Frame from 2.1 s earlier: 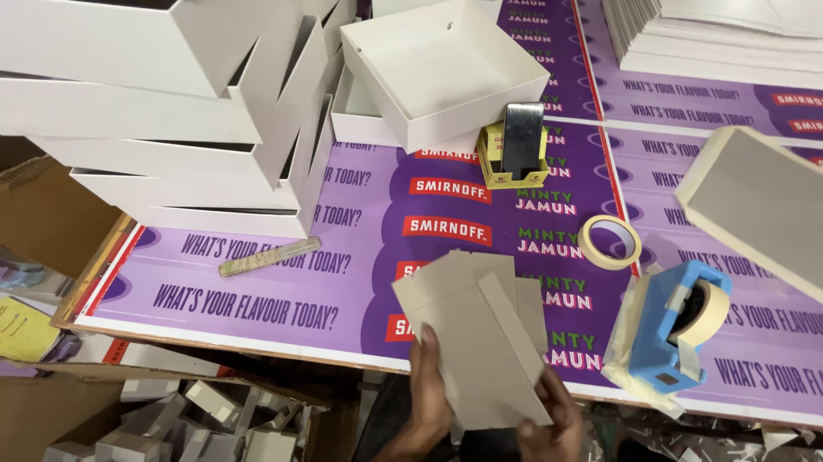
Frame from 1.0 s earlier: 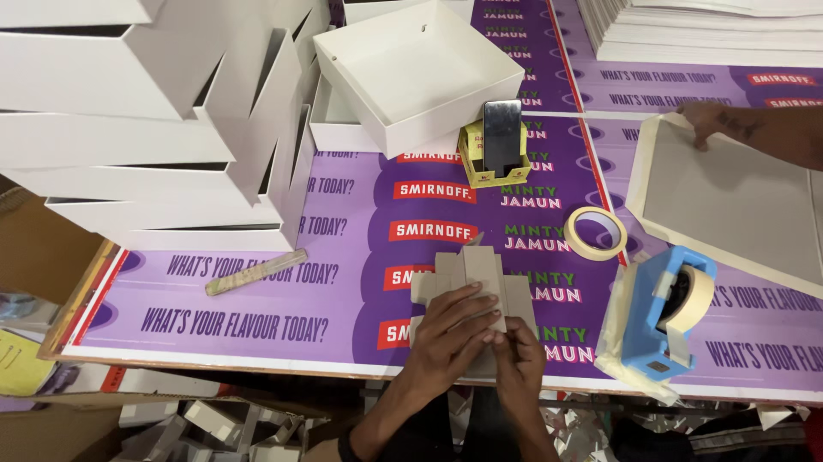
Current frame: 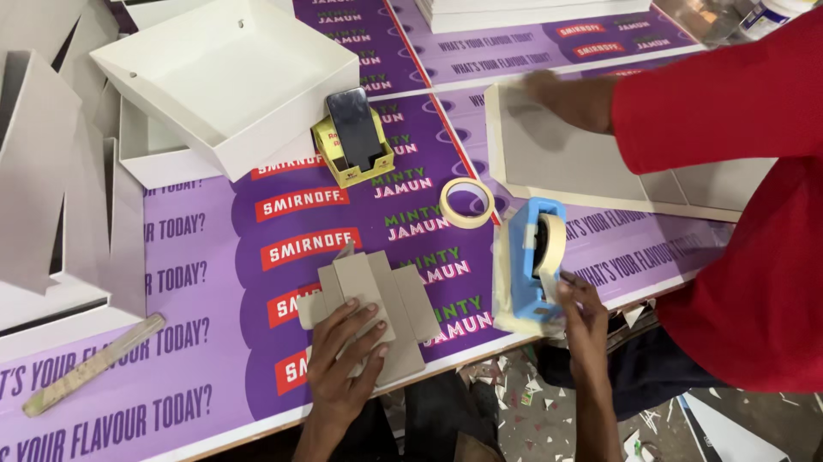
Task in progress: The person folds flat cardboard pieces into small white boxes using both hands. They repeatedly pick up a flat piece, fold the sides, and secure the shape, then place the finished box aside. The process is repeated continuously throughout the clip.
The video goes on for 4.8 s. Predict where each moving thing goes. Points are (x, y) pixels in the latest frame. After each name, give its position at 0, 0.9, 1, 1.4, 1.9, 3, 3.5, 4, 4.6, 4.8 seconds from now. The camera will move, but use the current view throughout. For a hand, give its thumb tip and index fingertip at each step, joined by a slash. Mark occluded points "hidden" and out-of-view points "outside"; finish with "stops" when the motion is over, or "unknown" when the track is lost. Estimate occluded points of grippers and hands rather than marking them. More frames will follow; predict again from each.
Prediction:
grey cardboard box blank: (363, 303) (357, 301) (358, 299) (360, 298) (369, 310) (348, 311) (363, 323) (370, 315) (366, 313) (365, 311)
short strip of masking tape: hidden (611, 266) (624, 271) (651, 346) (486, 297) (408, 314) (400, 365) (438, 357) (389, 352) hidden
left hand: (384, 346)/(381, 328) (375, 341)/(374, 325) (375, 341)/(374, 324) (375, 342)/(378, 326) (390, 389)/(369, 339) (351, 342)/(321, 317) (359, 370)/(358, 352) (383, 364)/(380, 354) (379, 385)/(376, 364) (390, 375)/(376, 341)
right hand: (562, 286)/(552, 292) (542, 287)/(605, 262) (546, 288)/(608, 267) (567, 350)/(644, 337) (398, 355)/(473, 293) (375, 361)/(403, 312) (384, 369)/(393, 340) (417, 371)/(434, 350) (390, 355)/(414, 301) (392, 361)/(406, 313)

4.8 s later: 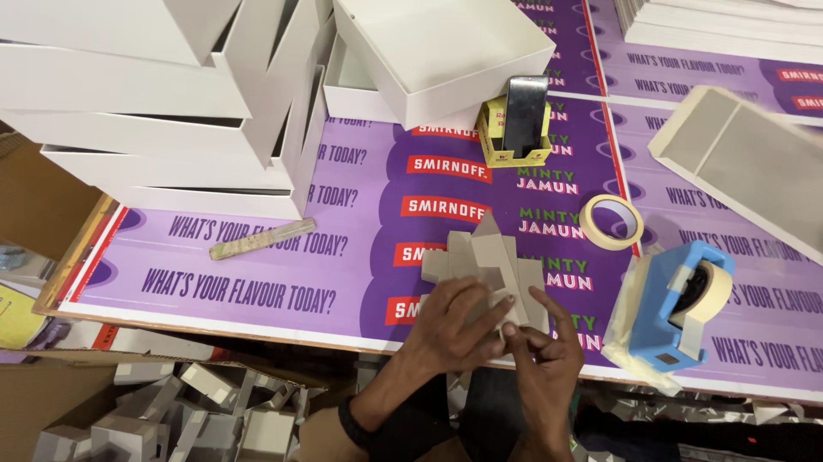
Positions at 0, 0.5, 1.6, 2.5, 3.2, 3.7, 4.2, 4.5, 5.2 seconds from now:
grey cardboard box blank: (496, 277) (498, 284) (509, 350) (506, 272) (509, 276) (508, 279) (511, 281) (508, 277) (503, 269)
left hand: (503, 341)/(504, 306) (502, 346)/(508, 324) (514, 382)/(498, 328) (512, 323)/(519, 287) (514, 321)/(519, 297) (511, 322)/(518, 304) (518, 328)/(518, 309) (513, 322)/(519, 303) (513, 313)/(516, 295)
right hand: (505, 332)/(531, 295) (488, 347)/(523, 314) (542, 365)/(546, 340) (520, 309)/(519, 302) (518, 325)/(522, 310) (520, 325)/(521, 314) (525, 328)/(537, 320) (518, 330)/(542, 313) (714, 334)/(695, 321)

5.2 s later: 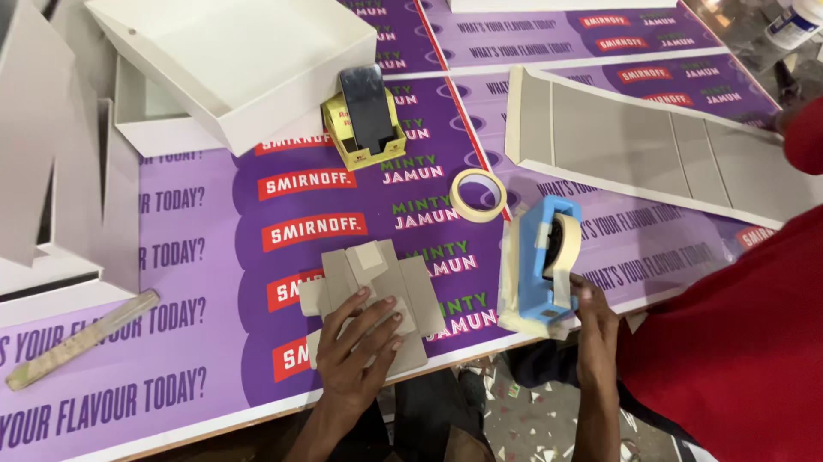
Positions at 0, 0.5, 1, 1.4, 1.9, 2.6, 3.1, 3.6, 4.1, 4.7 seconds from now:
grey cardboard box blank: (378, 290) (383, 287) (386, 292) (378, 298) (386, 295) (335, 355) (318, 356) (332, 346) (313, 371) (333, 404)
short strip of masking tape: hidden (558, 307) (625, 283) (638, 267) (628, 322) (507, 329) (456, 263) (422, 304) (414, 287) (445, 321)
left hand: (400, 334)/(397, 316) (398, 332)/(393, 315) (398, 334)/(396, 317) (391, 330)/(390, 313) (394, 332)/(393, 312) (386, 347)/(392, 323) (394, 385)/(397, 347) (385, 349)/(395, 318) (381, 345)/(365, 328) (371, 367)/(366, 342)
right hand: (582, 288)/(566, 279) (554, 321)/(554, 326) (587, 312)/(620, 281) (565, 294)/(626, 270) (567, 336)/(596, 319) (418, 364)/(503, 312) (407, 341)/(456, 260) (408, 331)/(431, 293) (384, 342)/(409, 284) (402, 349)/(407, 299)

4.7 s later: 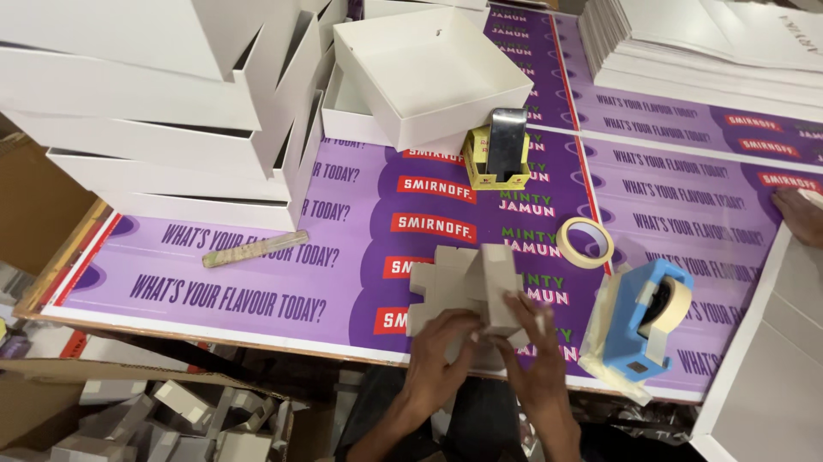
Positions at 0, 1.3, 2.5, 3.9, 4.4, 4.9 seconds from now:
grey cardboard box blank: (499, 293) (503, 280) (154, 375) stops
grey cardboard box blank: hidden hidden (468, 302) (510, 336) (510, 283) (503, 278)
short strip of masking tape: (541, 321) (507, 331) hidden hidden hidden hidden
left hand: (469, 337)/(471, 314) (505, 330)/(510, 304) (417, 327)/(422, 306) (491, 321)/(485, 278) (508, 319)/(516, 306) (510, 323)/(514, 305)
right hand: (495, 336)/(513, 292) (503, 332)/(539, 296) (488, 322)/(532, 297) (532, 371)/(533, 334) (515, 323)/(509, 314) (511, 329)/(528, 313)

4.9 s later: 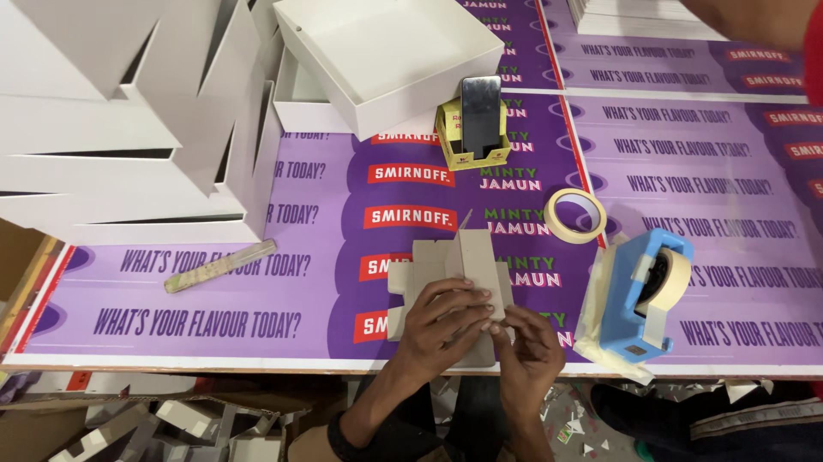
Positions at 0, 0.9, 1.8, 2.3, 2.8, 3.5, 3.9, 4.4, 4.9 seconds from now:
grey cardboard box blank: (478, 277) (475, 273) (475, 269) (471, 275) (474, 272) (481, 278) (478, 278) (480, 280) (458, 296)
short strip of masking tape: hidden hidden (652, 364) (758, 320) (734, 355) (577, 296) (560, 287) (540, 291) (562, 341)
left hand: (488, 326)/(489, 309) (476, 321)/(482, 312) (472, 317)/(481, 308) (472, 320)/(480, 313) (475, 322)/(483, 311) (482, 350)/(469, 323) (487, 351)/(494, 305) (487, 340)/(488, 305) (424, 320)/(415, 297)
right hand: (494, 328)/(511, 309) (686, 349)/(680, 331) (656, 377)/(668, 379) (663, 328)/(740, 319) (650, 362)/(733, 351) (495, 331)/(565, 292) (496, 327)/(550, 290) (496, 330)/(533, 301) (486, 347)/(535, 326)

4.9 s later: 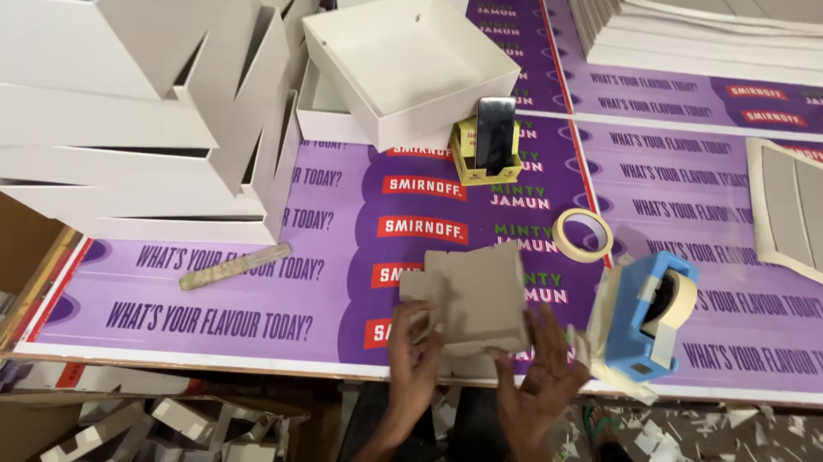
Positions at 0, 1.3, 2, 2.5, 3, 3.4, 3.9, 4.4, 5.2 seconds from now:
grey cardboard box blank: (478, 300) (504, 289) (501, 291) (498, 365) (439, 290) (471, 288) (473, 292) (477, 294) (474, 286)
short strip of masking tape: (580, 349) (516, 340) hidden hidden hidden hidden hidden hidden hidden
left hand: (442, 322)/(433, 299) (498, 362)/(497, 322) (515, 350)/(517, 330) (448, 375)/(427, 288) (464, 317)/(434, 280) (477, 338)/(479, 306) (485, 340)/(487, 317) (478, 336)/(482, 319) (476, 334)/(478, 314)
right hand: (505, 351)/(554, 333) (516, 342)/(565, 311) (504, 347)/(528, 316) (543, 387)/(544, 361) (493, 352)/(518, 318) (495, 329)/(488, 318) (498, 334)/(497, 326) (704, 371)/(702, 357) (652, 381)/(663, 388)

